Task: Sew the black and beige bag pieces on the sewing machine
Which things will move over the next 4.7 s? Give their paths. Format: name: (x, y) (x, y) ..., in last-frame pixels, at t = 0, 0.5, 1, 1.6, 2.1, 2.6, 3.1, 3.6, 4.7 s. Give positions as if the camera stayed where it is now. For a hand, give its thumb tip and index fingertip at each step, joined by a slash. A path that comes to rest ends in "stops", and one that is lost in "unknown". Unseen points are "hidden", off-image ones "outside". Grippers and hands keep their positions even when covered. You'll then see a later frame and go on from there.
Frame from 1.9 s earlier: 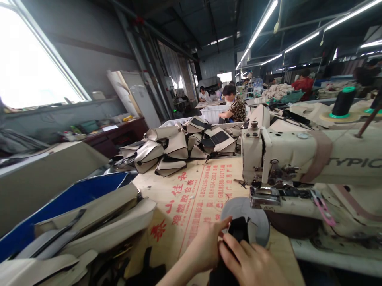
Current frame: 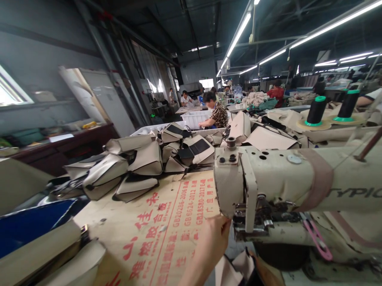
left hand: (227, 226)/(231, 235) (212, 225)/(218, 213) unknown

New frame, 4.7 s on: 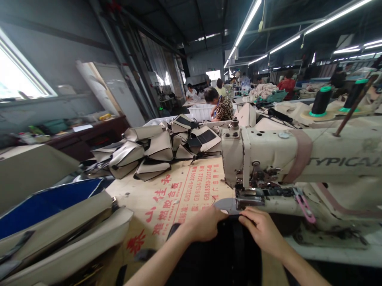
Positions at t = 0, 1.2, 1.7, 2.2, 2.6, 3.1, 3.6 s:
black and beige bag: (221, 254) (202, 218) (203, 205) (195, 197) (189, 202) (194, 202) (194, 202)
right hand: (240, 216)/(238, 222) (234, 208)/(227, 214) (235, 202)/(228, 204) (235, 201)/(230, 204) (234, 205)/(230, 201) (236, 201)/(231, 201) (237, 202)/(234, 203)

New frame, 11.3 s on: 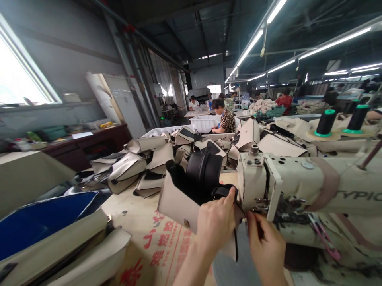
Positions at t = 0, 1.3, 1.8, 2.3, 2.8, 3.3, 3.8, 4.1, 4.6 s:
black and beige bag: (194, 199) (240, 276) (245, 278) (252, 281) (255, 282) (255, 275) (252, 277) (255, 280) (255, 281)
right hand: (253, 221)/(251, 218) outside/(253, 249) unknown

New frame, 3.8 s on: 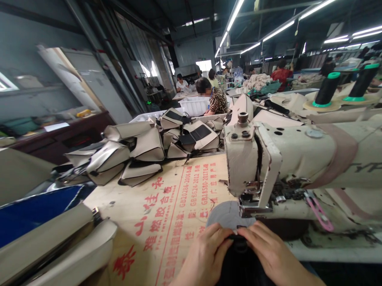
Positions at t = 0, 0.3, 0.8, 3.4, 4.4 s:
black and beige bag: (240, 262) (242, 264) (242, 265) (187, 243) (185, 240)
left hand: (229, 241)/(238, 238) (233, 242)/(239, 241) (230, 237)/(232, 236) (238, 202)/(237, 207) (238, 202)/(236, 211)
right hand: (252, 243)/(237, 234) (247, 240)/(242, 246) (242, 234)/(239, 241) (246, 212)/(237, 218) (243, 209)/(238, 215)

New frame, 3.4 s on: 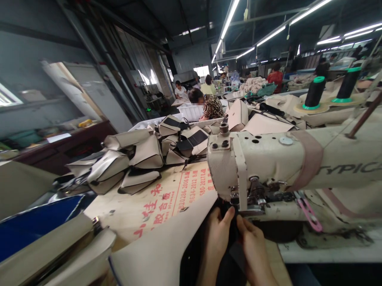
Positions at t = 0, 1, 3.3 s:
black and beige bag: (182, 250) (180, 247) (173, 253)
left hand: (232, 208)/(231, 212) (232, 208)/(231, 217) (227, 209)/(224, 221)
right hand: (239, 217)/(232, 224) (237, 214)/(232, 221) (319, 239)/(310, 234)

